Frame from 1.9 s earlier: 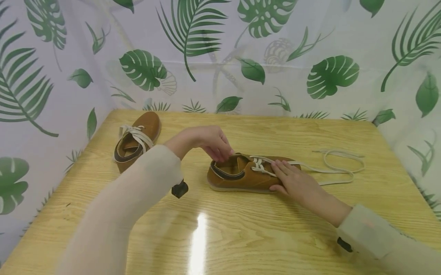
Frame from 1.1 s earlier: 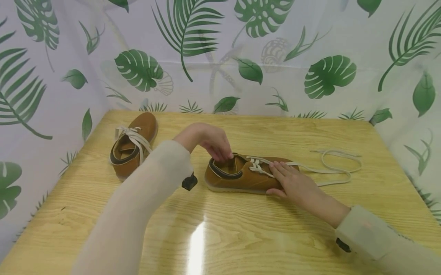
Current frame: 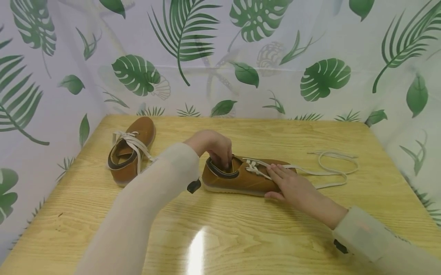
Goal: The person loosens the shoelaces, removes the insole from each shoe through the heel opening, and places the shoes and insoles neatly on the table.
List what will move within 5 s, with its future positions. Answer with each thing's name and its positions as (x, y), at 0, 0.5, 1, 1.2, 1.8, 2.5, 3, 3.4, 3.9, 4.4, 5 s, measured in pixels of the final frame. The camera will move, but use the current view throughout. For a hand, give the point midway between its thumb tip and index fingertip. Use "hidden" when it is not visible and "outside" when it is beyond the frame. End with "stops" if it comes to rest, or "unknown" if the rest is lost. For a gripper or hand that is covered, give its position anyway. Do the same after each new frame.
left hand: (233, 165) (228, 157) (231, 162) (230, 163) (233, 159) (236, 155) (233, 158) (229, 155) (220, 151) (216, 155) (217, 157)

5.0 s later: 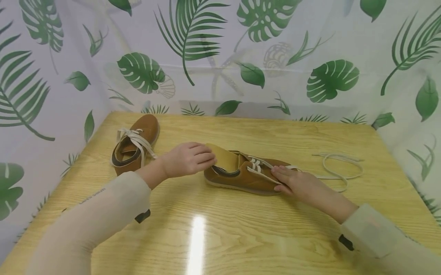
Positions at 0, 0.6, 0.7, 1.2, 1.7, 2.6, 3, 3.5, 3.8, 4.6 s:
left hand: (221, 157) (222, 155) (223, 155) (228, 153) (226, 155) (216, 151) (212, 150) (206, 150) (202, 150) (212, 148)

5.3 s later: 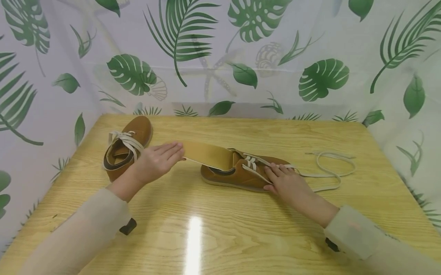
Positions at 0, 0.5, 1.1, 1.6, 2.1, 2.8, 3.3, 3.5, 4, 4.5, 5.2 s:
tan insole: (204, 154) (186, 153) (157, 169) (144, 192) (136, 193) (132, 199) stops
left hand: (194, 151) (172, 152) (138, 169) (129, 190) (121, 195) (119, 196) (129, 195) (133, 190) (158, 173) (183, 163) (205, 149)

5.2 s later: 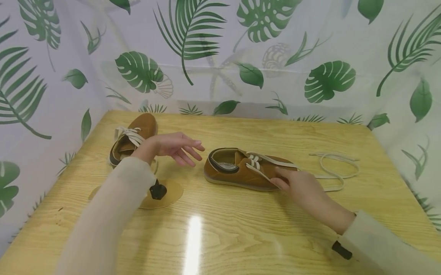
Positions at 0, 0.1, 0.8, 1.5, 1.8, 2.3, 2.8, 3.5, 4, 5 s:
brown shoe with white laces: (250, 170) (250, 170) (250, 170) (250, 170) (250, 170) (254, 170) (258, 170) (270, 170) (283, 169) (303, 162)
left hand: (210, 147) (210, 147) (226, 142) (233, 164) (235, 167) (242, 170) (249, 171) (262, 171) (277, 168) (297, 162)
right hand: (274, 173) (274, 173) (279, 175) (276, 164) (275, 165) (271, 170) (271, 169) (283, 169) (296, 166) (316, 159)

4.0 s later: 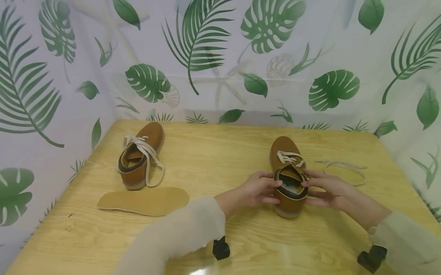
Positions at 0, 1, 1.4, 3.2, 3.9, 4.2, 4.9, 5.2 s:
brown shoe with white laces: (288, 176) (308, 169) (320, 171) (349, 175) stops
left hand: (282, 175) (302, 169) (315, 170) (331, 175) (303, 171) (295, 170) (277, 165) (271, 163)
right hand: (301, 173) (322, 167) (335, 169) (375, 166) (355, 165) (345, 163) (323, 166) (318, 165)

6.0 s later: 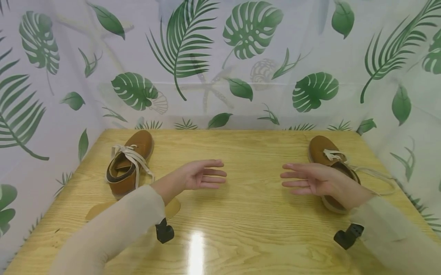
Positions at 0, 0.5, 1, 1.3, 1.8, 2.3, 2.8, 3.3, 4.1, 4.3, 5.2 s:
brown shoe with white laces: (130, 163) (130, 163) (130, 163) (130, 163) (130, 163) (130, 163) (130, 163) (130, 163) (131, 163) (134, 163) (151, 159)
left hand: (229, 161) (210, 159) (194, 158) (180, 158) (155, 162) (133, 163) (117, 167) (122, 173) (128, 170) (132, 169) (149, 164)
right hand: (286, 164) (273, 160) (254, 156) (241, 155) (218, 155) (202, 159) (184, 166) (162, 166) (148, 168) (151, 167) (167, 163)

